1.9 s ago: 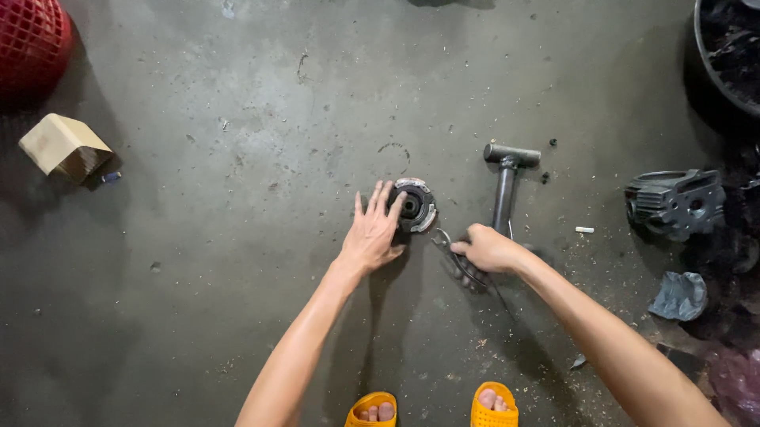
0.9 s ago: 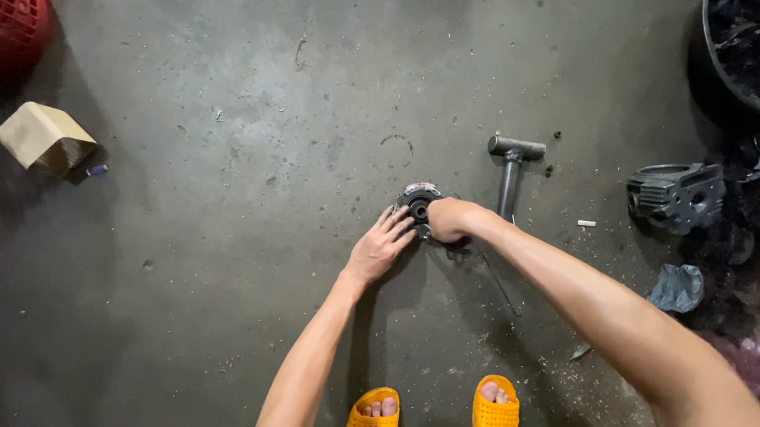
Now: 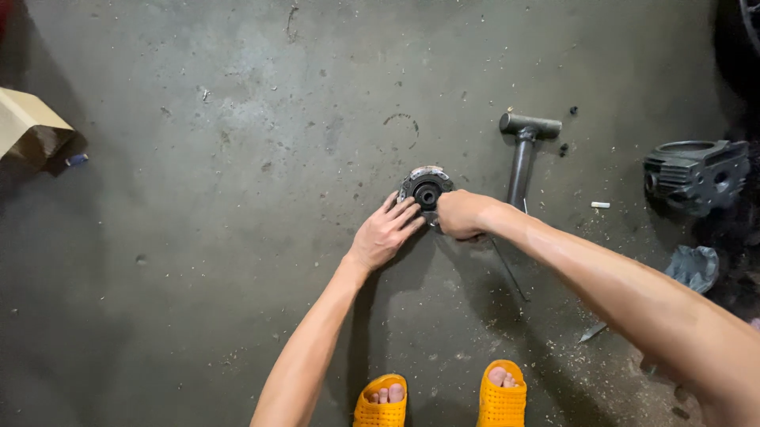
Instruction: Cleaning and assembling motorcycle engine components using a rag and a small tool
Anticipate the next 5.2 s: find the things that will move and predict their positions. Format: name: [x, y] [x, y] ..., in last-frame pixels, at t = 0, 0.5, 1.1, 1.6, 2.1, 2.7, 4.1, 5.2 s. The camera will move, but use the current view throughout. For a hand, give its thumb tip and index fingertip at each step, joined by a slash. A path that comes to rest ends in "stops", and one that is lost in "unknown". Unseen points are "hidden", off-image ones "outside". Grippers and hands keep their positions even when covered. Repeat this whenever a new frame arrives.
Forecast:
round clutch shoe assembly: [427, 196] [417, 185] [418, 192] [417, 191] [417, 191] [421, 190] [407, 190] [420, 189]
metal pliers: [454, 234] [466, 278] [454, 237] [454, 224] [456, 232] [467, 212] [450, 208] [659, 348]
left hand: [414, 224]/[421, 217] [436, 207]/[398, 159] [407, 225]/[413, 205] [410, 222]/[418, 214] [410, 220]/[418, 214] [408, 218]/[408, 208] [423, 216]/[395, 164] [420, 221]/[408, 176]
right hand: [448, 223]/[455, 229] [462, 274]/[477, 274] [439, 238]/[458, 237] [437, 216]/[452, 215] [437, 209]/[452, 219] [465, 227]/[462, 221] [452, 221]/[456, 228] [574, 315]/[577, 308]

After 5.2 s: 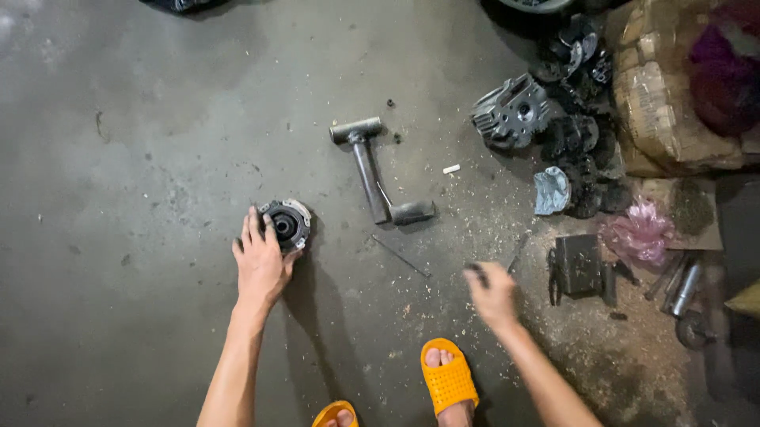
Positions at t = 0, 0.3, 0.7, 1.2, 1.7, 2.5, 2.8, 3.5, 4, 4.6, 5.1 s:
round clutch shoe assembly: [284, 225] [283, 226] [270, 228] [261, 234] [270, 235] [321, 263] [315, 253] [338, 32] outside stops
T-shaped metal hammer: [363, 163] [363, 163] [363, 163] [363, 163] [346, 157] [479, 260] [479, 260] hidden hidden hidden hidden
dark rectangular block: [413, 212] [413, 212] [413, 212] [509, 258] [528, 265] [528, 265] [528, 265] hidden hidden hidden hidden
left hand: [297, 252]/[265, 219] [298, 250]/[263, 219] [288, 256]/[253, 226] [283, 264]/[245, 213] [291, 260]/[254, 215] [321, 290]/[307, 227] [312, 285]/[308, 214] [245, 105]/[216, 46] [234, 105]/[188, 57] [244, 103]/[200, 59] [255, 103]/[197, 47]
right hand: [469, 275]/[470, 267] [415, 272]/[428, 257] [480, 256]/[489, 234] [502, 265]/[517, 252] [345, 187]/[359, 166] [369, 280]/[372, 263] [341, 256]/[336, 253] [361, 63]/[370, 74] outside outside outside

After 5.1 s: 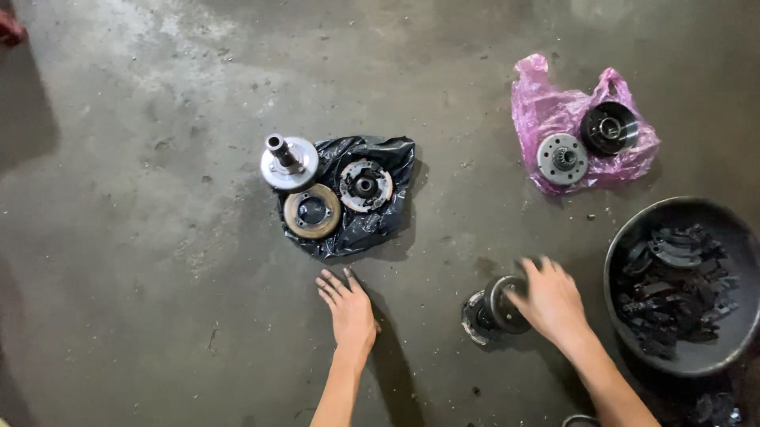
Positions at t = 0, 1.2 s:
black plastic bag: [347, 204] [341, 267]
brass-colored metal ring: [311, 211] [319, 266]
left hand: [373, 324]/[344, 273] [380, 275]/[370, 252]
right hand: [508, 293]/[523, 265] [342, 209]/[347, 197]

